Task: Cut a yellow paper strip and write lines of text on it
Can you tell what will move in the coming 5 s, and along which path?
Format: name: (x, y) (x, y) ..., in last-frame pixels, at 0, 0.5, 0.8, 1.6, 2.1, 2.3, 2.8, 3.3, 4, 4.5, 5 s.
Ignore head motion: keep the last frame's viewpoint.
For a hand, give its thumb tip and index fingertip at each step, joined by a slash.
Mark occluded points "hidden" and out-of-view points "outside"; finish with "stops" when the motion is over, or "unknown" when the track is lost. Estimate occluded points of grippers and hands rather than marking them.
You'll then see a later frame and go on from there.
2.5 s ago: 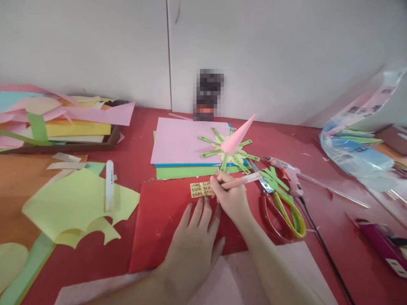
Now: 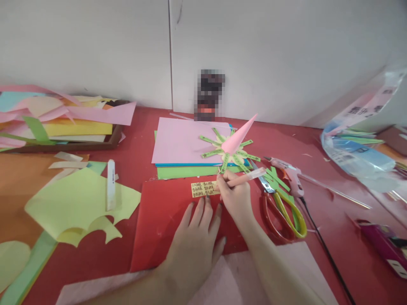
pink pen: (240, 180) (240, 180) (241, 180) (267, 184) (267, 185) (265, 185) (260, 185) (258, 184) (255, 187) (238, 181) (238, 182)
right hand: (220, 177)/(227, 190) (221, 178)/(228, 190) (222, 179)/(228, 191) (244, 164)/(238, 177) (246, 165)/(239, 179) (243, 165)/(238, 180) (238, 166)/(235, 180) (237, 166)/(233, 180) (228, 169)/(227, 177) (215, 173)/(221, 186) (214, 175)/(221, 187)

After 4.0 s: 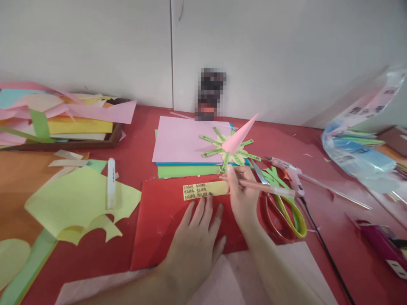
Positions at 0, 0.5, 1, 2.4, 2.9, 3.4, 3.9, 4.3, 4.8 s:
pink pen: (256, 186) (238, 180) (238, 181) (241, 180) (240, 179) (257, 182) (257, 182) (255, 182) (253, 186)
right hand: (229, 168)/(228, 176) (216, 172)/(222, 185) (215, 174)/(222, 186) (218, 173)/(224, 186) (218, 173)/(224, 186) (235, 166)/(233, 176) (237, 166)/(231, 175) (236, 165)/(231, 176) (229, 169)/(229, 178)

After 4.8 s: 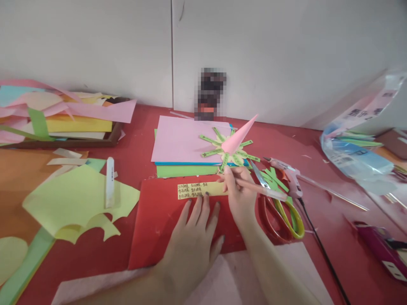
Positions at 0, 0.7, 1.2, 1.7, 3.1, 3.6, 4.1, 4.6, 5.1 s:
pink pen: (251, 186) (238, 180) (237, 180) (238, 180) (239, 180) (240, 179) (240, 179) (240, 180) (246, 182)
right hand: (228, 169)/(227, 178) (214, 172)/(221, 186) (215, 173)/(221, 187) (214, 172)/(220, 186) (217, 172)/(222, 186) (218, 172)/(224, 186) (219, 172)/(224, 185) (219, 173)/(224, 185) (222, 170)/(224, 183)

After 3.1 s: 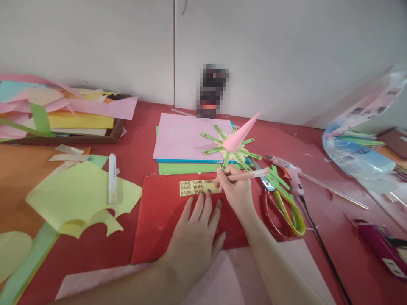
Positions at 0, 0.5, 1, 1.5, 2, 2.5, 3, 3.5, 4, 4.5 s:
right hand: (219, 169)/(224, 183) (220, 169)/(226, 183) (221, 169)/(226, 182) (221, 170)/(226, 182) (225, 166)/(226, 179) (213, 172)/(220, 185) (212, 174)/(221, 187) (213, 174)/(222, 187) stops

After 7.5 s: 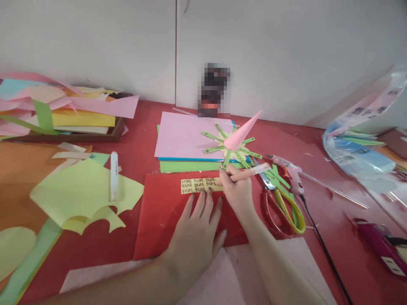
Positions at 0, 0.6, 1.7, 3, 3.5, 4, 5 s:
right hand: (222, 172)/(228, 184) (223, 171)/(229, 183) (212, 174)/(222, 188) (215, 174)/(223, 187) (216, 175)/(224, 187) (218, 173)/(226, 187) (220, 174)/(228, 186)

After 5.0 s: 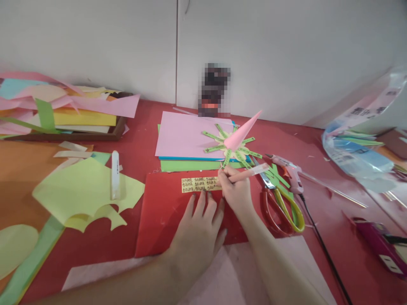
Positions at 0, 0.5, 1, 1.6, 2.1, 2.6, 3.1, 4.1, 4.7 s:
pink pen: (242, 176) (244, 174) (243, 175) (244, 174) (260, 178) (260, 179) (256, 179) (249, 180) (238, 176)
yellow paper strip with writing: (205, 184) (206, 184) (206, 184) (206, 184) (208, 184) (208, 181) (208, 181) (198, 185) (196, 185)
right hand: (221, 173)/(229, 185) (223, 172)/(229, 184) (224, 174)/(230, 185) (223, 175)/(232, 185) (238, 162)/(237, 175) (239, 162)/(234, 176) (234, 162)/(229, 174) (224, 165)/(225, 171) (214, 170)/(221, 180)

